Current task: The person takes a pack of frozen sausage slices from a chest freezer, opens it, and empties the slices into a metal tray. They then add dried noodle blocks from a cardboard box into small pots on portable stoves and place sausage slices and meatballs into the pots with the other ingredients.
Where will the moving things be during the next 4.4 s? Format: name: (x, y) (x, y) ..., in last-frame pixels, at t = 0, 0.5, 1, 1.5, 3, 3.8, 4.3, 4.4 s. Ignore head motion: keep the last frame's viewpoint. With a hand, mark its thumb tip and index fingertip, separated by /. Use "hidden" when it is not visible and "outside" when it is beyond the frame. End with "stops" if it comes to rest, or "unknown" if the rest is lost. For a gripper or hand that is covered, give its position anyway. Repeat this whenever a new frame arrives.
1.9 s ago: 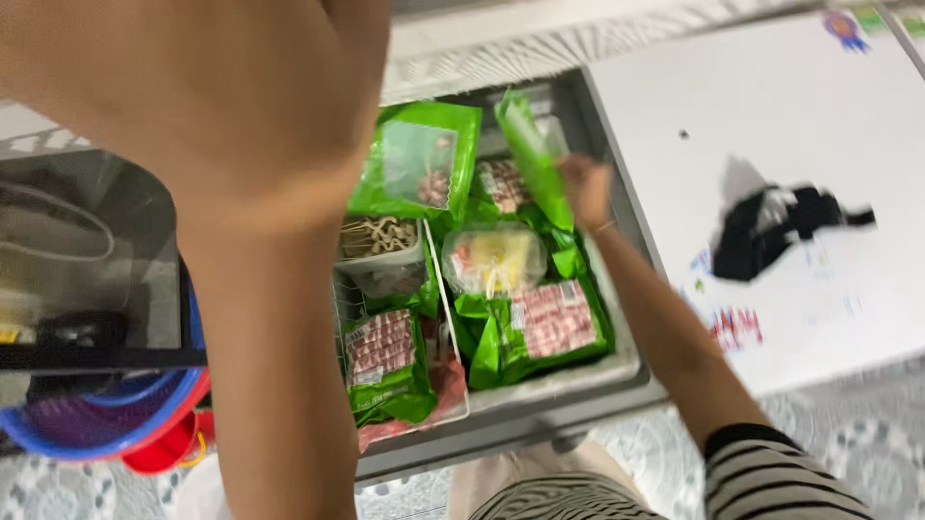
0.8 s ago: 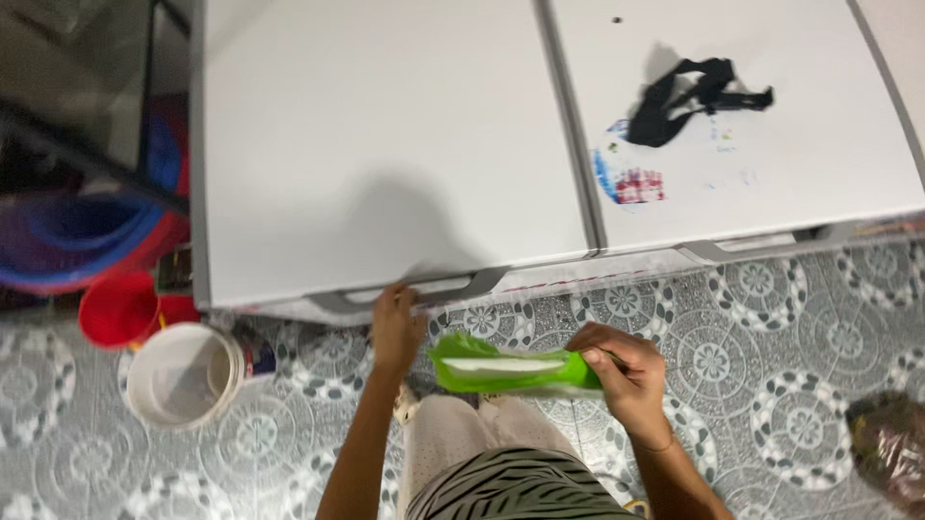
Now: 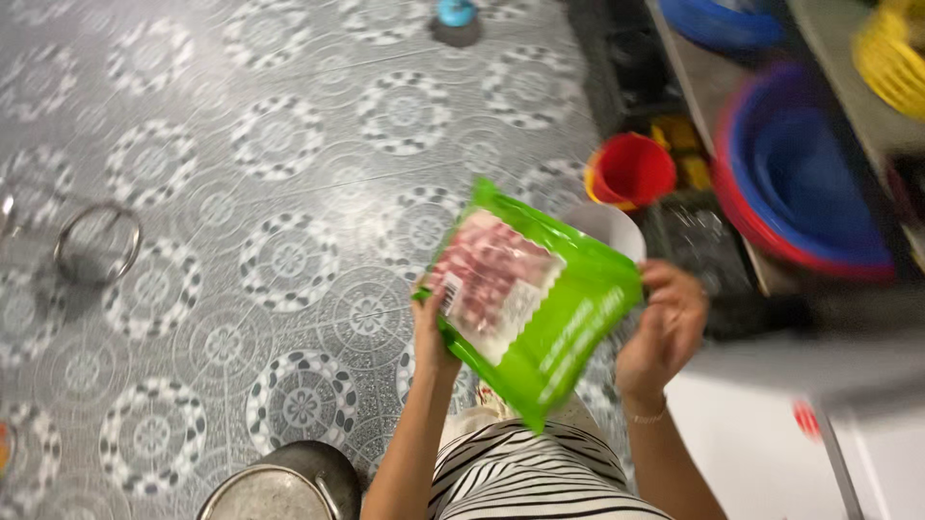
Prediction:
green pack of sliced meat: (523, 303) (327, 116) (153, 14) outside outside outside outside outside
left hand: (440, 294)/(429, 279) (290, 178)/(272, 183) (157, 90)/(145, 103) outside outside outside outside outside
right hand: (644, 305)/(645, 294) (391, 85)/(383, 66) outside outside outside outside outside outside

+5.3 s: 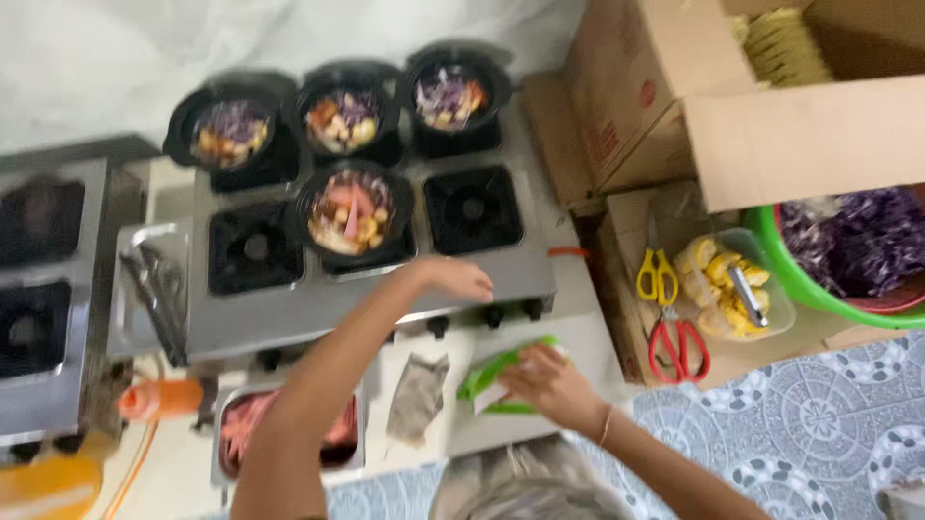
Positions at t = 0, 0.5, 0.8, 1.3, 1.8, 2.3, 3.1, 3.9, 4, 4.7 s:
green pack of sliced meat: (506, 380) (494, 408) (485, 394) (483, 404) (479, 390) (487, 407) (469, 422) (477, 424) (479, 427) (479, 434)
white foam tray: (491, 394) (487, 394) (485, 393) (480, 392) (650, 316) (560, 395) stops
handful of marbled meat slices: hidden hidden hidden hidden hidden hidden hidden (408, 393) (327, 287) (312, 253)
left hand: (492, 295)/(492, 287) (483, 193)/(477, 184) (476, 393)/(483, 367) (444, 408)/(444, 390) (444, 408)/(447, 396) (495, 397)/(493, 402) (474, 410)/(475, 407) (403, 406)/(413, 400) (321, 302)/(323, 291) (490, 441)/(483, 447)
right hand: (518, 400)/(503, 379) (508, 439)/(491, 417) (493, 405)/(489, 386) (517, 391)/(504, 376) (719, 363)/(706, 362) (576, 438)/(572, 452) (479, 457)/(471, 390) (505, 378)/(504, 383) (511, 380)/(510, 386) (499, 394)/(499, 391)

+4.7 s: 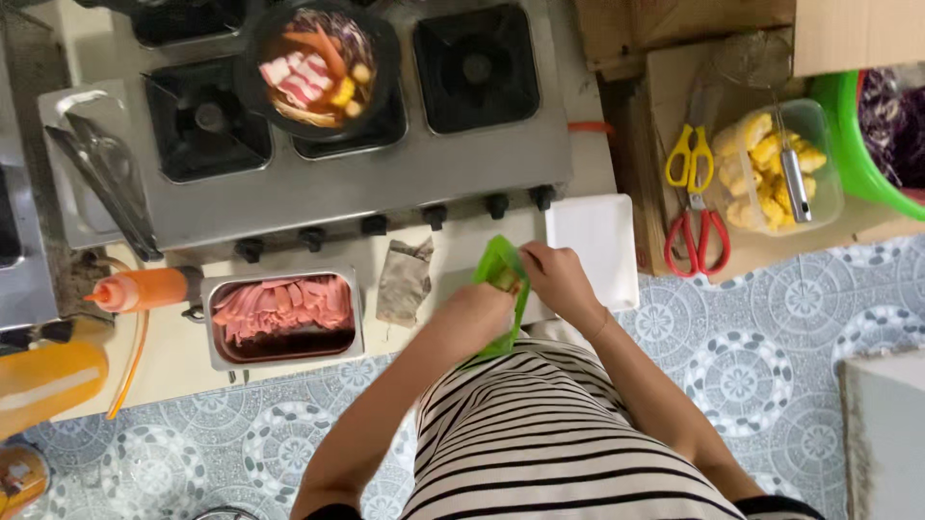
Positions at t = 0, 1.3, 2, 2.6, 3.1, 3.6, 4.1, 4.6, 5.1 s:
green pack of sliced meat: (499, 296) (481, 304) (486, 307) (483, 314) (493, 311) (494, 284) (523, 251) (544, 246) (565, 246)
handful of marbled meat slices: hidden (497, 302) (423, 224) (306, 67) (287, 83) stops
left hand: (510, 303)/(501, 308) (509, 274)/(515, 279) (416, 242)/(409, 209) (289, 91)/(298, 67) (409, 315)/(441, 260) (456, 301)/(459, 297) (504, 240)/(492, 242) (575, 249)/(574, 244) outside
right hand: (523, 257)/(522, 253) (511, 284)/(511, 277) (530, 264)/(528, 261) (530, 274)/(527, 268) (545, 260)/(543, 260) (603, 279)/(584, 273) (631, 329)/(622, 318) (751, 268)/(745, 240) outside

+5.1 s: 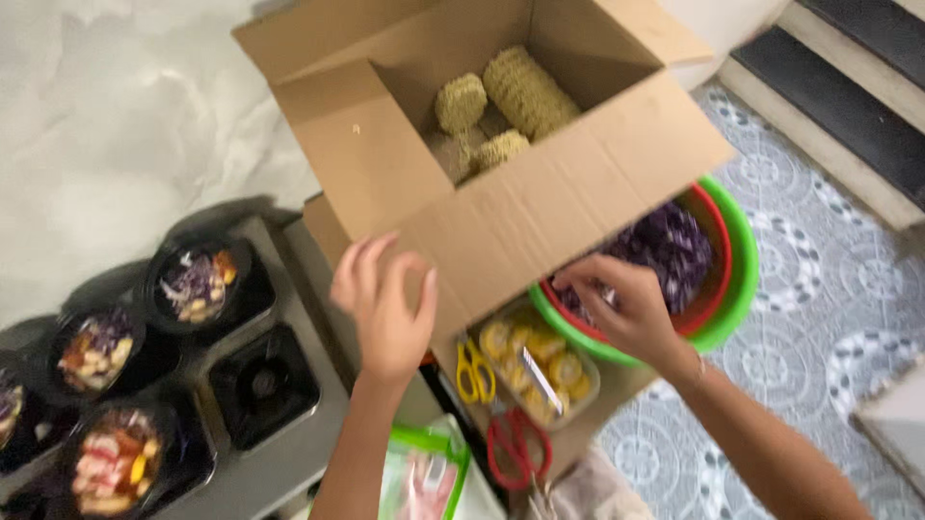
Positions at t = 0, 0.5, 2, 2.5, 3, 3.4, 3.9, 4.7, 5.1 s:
round dried noodle block: (460, 103) (456, 109) (68, 442) (115, 446) (128, 431) (145, 421) (106, 453) (96, 485) (96, 485)
left hand: (428, 279)/(417, 274) (447, 183)/(420, 167) outside outside outside outside outside outside/(304, 480) outside/(462, 493)
right hand: (574, 288)/(561, 280) (473, 128)/(455, 109) (90, 436)/(71, 436) (133, 428)/(115, 428) (170, 440)/(139, 439) (186, 427)/(171, 436) (148, 448)/(122, 455) outside/(350, 502) (455, 500)/(456, 435)

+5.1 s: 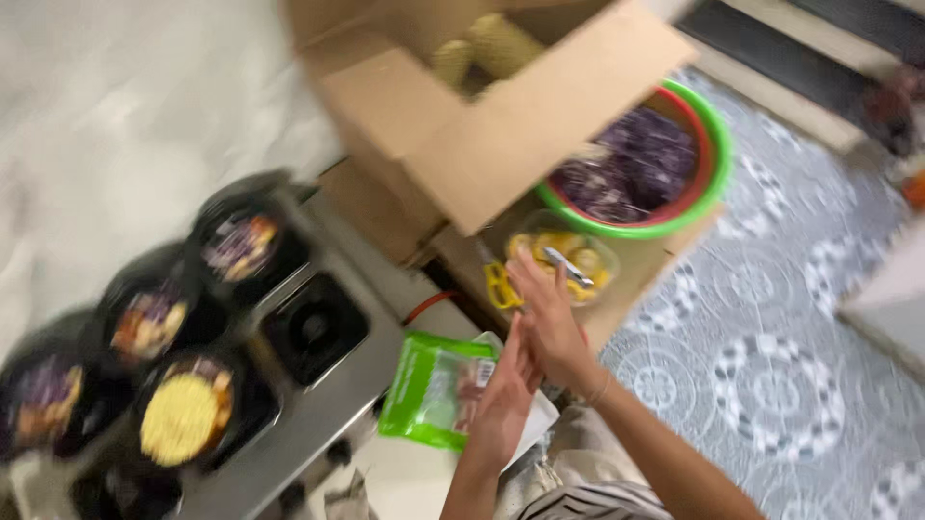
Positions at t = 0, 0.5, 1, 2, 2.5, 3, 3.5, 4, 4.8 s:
metal pot gripper: outside outside outside outside outside outside outside outside (310, 280)
left hand: (511, 378)/(520, 323) (815, 284)/(807, 249) outside (719, 507)/(713, 486) outside outside outside outside outside/(246, 516)
right hand: (517, 315)/(508, 272) (861, 292)/(860, 282) outside (754, 458)/(747, 454) outside outside outside outside (318, 275)/(326, 281)

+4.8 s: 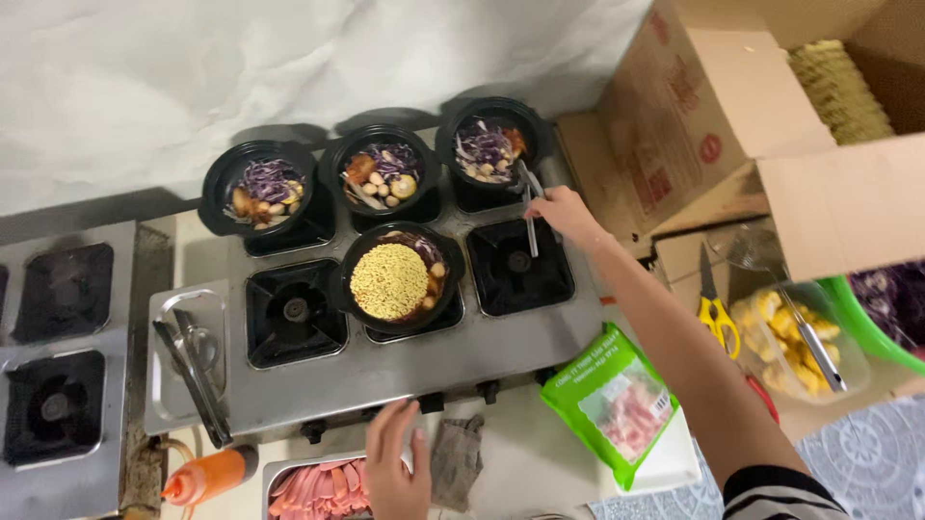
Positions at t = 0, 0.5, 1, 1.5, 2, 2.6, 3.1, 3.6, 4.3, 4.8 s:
metal pot gripper: (530, 207) (519, 215) (557, 204) (318, 289) (123, 419) (130, 430) (312, 296) (340, 242) outside (41, 432)
black pot of cabbage and meatballs: (493, 146) (492, 143) (503, 145) (130, 232) (13, 403) (29, 405) (4, 421) stops
black pot of cabbage and meatballs: (262, 189) (262, 189) (262, 189) (262, 189) (262, 189) (262, 189) (262, 189) (294, 185) outside outside
left hand: (417, 430)/(413, 403) (433, 439)/(434, 410) (420, 469)/(414, 441) outside/(286, 511) outside outside outside outside/(210, 519) outside outside
right hand: (536, 205)/(533, 214) (519, 196)/(521, 208) (542, 198)/(554, 207) (334, 292)/(331, 285) (136, 419)/(147, 424) (142, 434)/(150, 445) (320, 289)/(323, 287) (341, 236)/(344, 246) outside (59, 433)/(78, 433)

